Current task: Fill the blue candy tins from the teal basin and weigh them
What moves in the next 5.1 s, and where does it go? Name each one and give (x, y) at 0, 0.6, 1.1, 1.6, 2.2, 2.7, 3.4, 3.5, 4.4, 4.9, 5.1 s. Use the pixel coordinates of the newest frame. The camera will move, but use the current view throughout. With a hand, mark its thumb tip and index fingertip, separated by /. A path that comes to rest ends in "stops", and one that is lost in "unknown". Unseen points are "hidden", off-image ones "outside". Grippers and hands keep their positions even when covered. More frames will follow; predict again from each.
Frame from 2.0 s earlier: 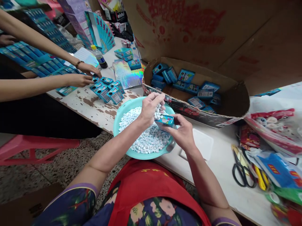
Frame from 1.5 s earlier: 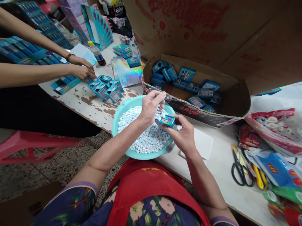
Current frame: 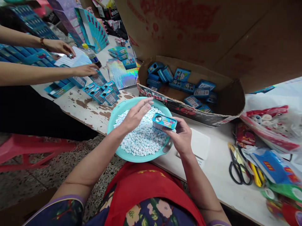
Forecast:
blue candy tin: (164, 123) (201, 136) (205, 143) (206, 142) (206, 142) (171, 122) (120, 90) (120, 90) (116, 96) stops
blue candy tin: (193, 102) (193, 102) (193, 102) (193, 102) (193, 102) (193, 102) (190, 99) (189, 102) (184, 131) (160, 127) (158, 126)
left hand: (147, 106)/(151, 98) (134, 102)/(128, 104) (142, 107)/(137, 102) (155, 123)/(153, 122) (156, 125)/(154, 121) (170, 127)/(178, 112) (120, 92)/(119, 91) (122, 91)/(122, 90) (153, 118)/(150, 119) (141, 97)/(144, 102) (147, 97)/(146, 100)
right hand: (163, 129)/(170, 119) (198, 140)/(210, 136) (208, 148)/(220, 143) (239, 161)/(244, 162) (211, 152)/(222, 145) (172, 130)/(176, 118) (188, 90)/(191, 91) (187, 89)/(192, 91) (181, 133)/(180, 127) (156, 131)/(161, 124) (152, 130)/(157, 122)

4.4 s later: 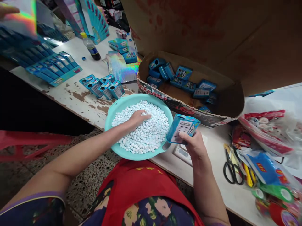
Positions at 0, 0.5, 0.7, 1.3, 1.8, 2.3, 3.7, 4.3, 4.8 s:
blue candy tin: (183, 129) (159, 124) (157, 123) (156, 122) (156, 121) (159, 122) (172, 124) (155, 121) (156, 120)
handful of white candies: hidden (141, 108) (143, 109) (146, 110) (149, 112) (151, 116) hidden hidden hidden
left hand: (152, 115)/(149, 116) (142, 92)/(144, 98) (147, 93)/(146, 96) (153, 95)/(149, 96) (155, 94)/(150, 96) (158, 96)/(154, 97) (154, 117)/(151, 121) (149, 91)/(143, 98) (154, 90)/(150, 96)
right hand: (179, 132)/(179, 125) (155, 129)/(160, 121) (151, 127)/(156, 119) (150, 125)/(156, 117) (151, 125)/(157, 116) (153, 125)/(159, 118) (167, 127)/(174, 119) (150, 124)/(155, 117) (150, 124)/(156, 116)

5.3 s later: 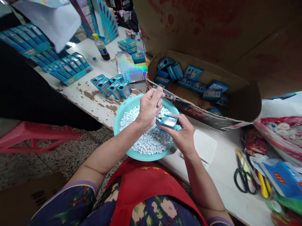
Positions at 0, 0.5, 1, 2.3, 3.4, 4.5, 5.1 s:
blue candy tin: (167, 122) (168, 123) (174, 125) (211, 144) (206, 134) (172, 130) (190, 136)
left hand: (162, 84)/(162, 97) (174, 96)/(170, 104) (161, 118)/(161, 115) (154, 104)/(149, 111) (177, 131)/(183, 116) (173, 91)/(167, 109) (165, 95)/(161, 109)
right hand: (161, 126)/(167, 117) (162, 125)/(166, 117) (173, 132)/(180, 121) (249, 164)/(244, 162) (204, 139)/(212, 135) (176, 138)/(178, 129) (189, 142)/(193, 135)

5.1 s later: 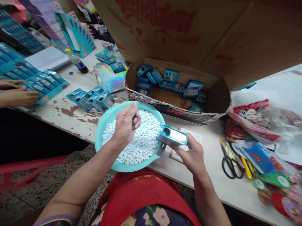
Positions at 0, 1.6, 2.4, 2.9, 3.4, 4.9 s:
blue candy tin: (173, 136) (196, 140) (181, 137) (198, 141) (196, 142) (111, 117)
left hand: (137, 103)/(137, 116) (144, 129)/(143, 128) (176, 132)/(181, 138) (153, 125)/(153, 124) (140, 130)/(140, 127) (113, 123)/(103, 116)
right hand: (172, 143)/(175, 135) (207, 155)/(212, 151) (179, 142)/(183, 135) (196, 145)/(203, 140) (213, 153)/(219, 146) (168, 116)/(172, 102)

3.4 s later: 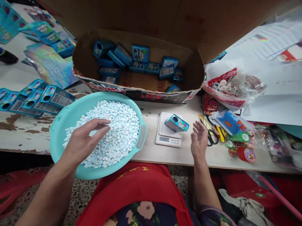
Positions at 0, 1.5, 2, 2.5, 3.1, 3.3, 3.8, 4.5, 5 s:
blue candy tin: (176, 124) (53, 122) (12, 112) (20, 116) (20, 116) (20, 116) (20, 116) (20, 116) hidden
blue candy tin: (167, 72) (167, 72) (165, 71) (162, 71) (187, 100) (175, 128) (175, 144) (181, 150) (169, 158)
left hand: (109, 128)/(109, 123) (56, 130)/(37, 123) (35, 110)/(39, 120) (98, 154)/(83, 132) (108, 132)/(117, 122) (110, 126)/(115, 117) (113, 127)/(116, 119) (130, 139)/(133, 133) (118, 131)/(119, 120)
right hand: (192, 132)/(197, 123) (133, 105)/(135, 84) unknown

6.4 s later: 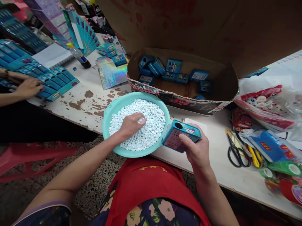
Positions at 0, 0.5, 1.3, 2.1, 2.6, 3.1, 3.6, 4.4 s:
blue candy tin: (182, 136) (147, 125) (149, 123) (149, 122) (153, 122) (167, 121) (153, 122) (147, 123)
handful of white candies: (141, 120) (134, 112) (138, 116) (138, 118) hidden hidden hidden hidden
handful of white candies: hidden hidden hidden hidden hidden hidden (128, 113) (135, 117)
left hand: (145, 119)/(143, 121) (133, 99)/(133, 104) (141, 98)/(139, 105) (138, 98)/(141, 103) (139, 100)/(145, 102) (150, 130)/(147, 127) (131, 101)/(131, 105) (135, 94)/(135, 105)
right hand: (180, 134)/(184, 126) (142, 128)/(146, 120) (143, 126)/(147, 119) (144, 127)/(148, 118) (146, 127)/(152, 117) (161, 124)/(168, 116) (149, 127)/(153, 118) (142, 127)/(146, 119)

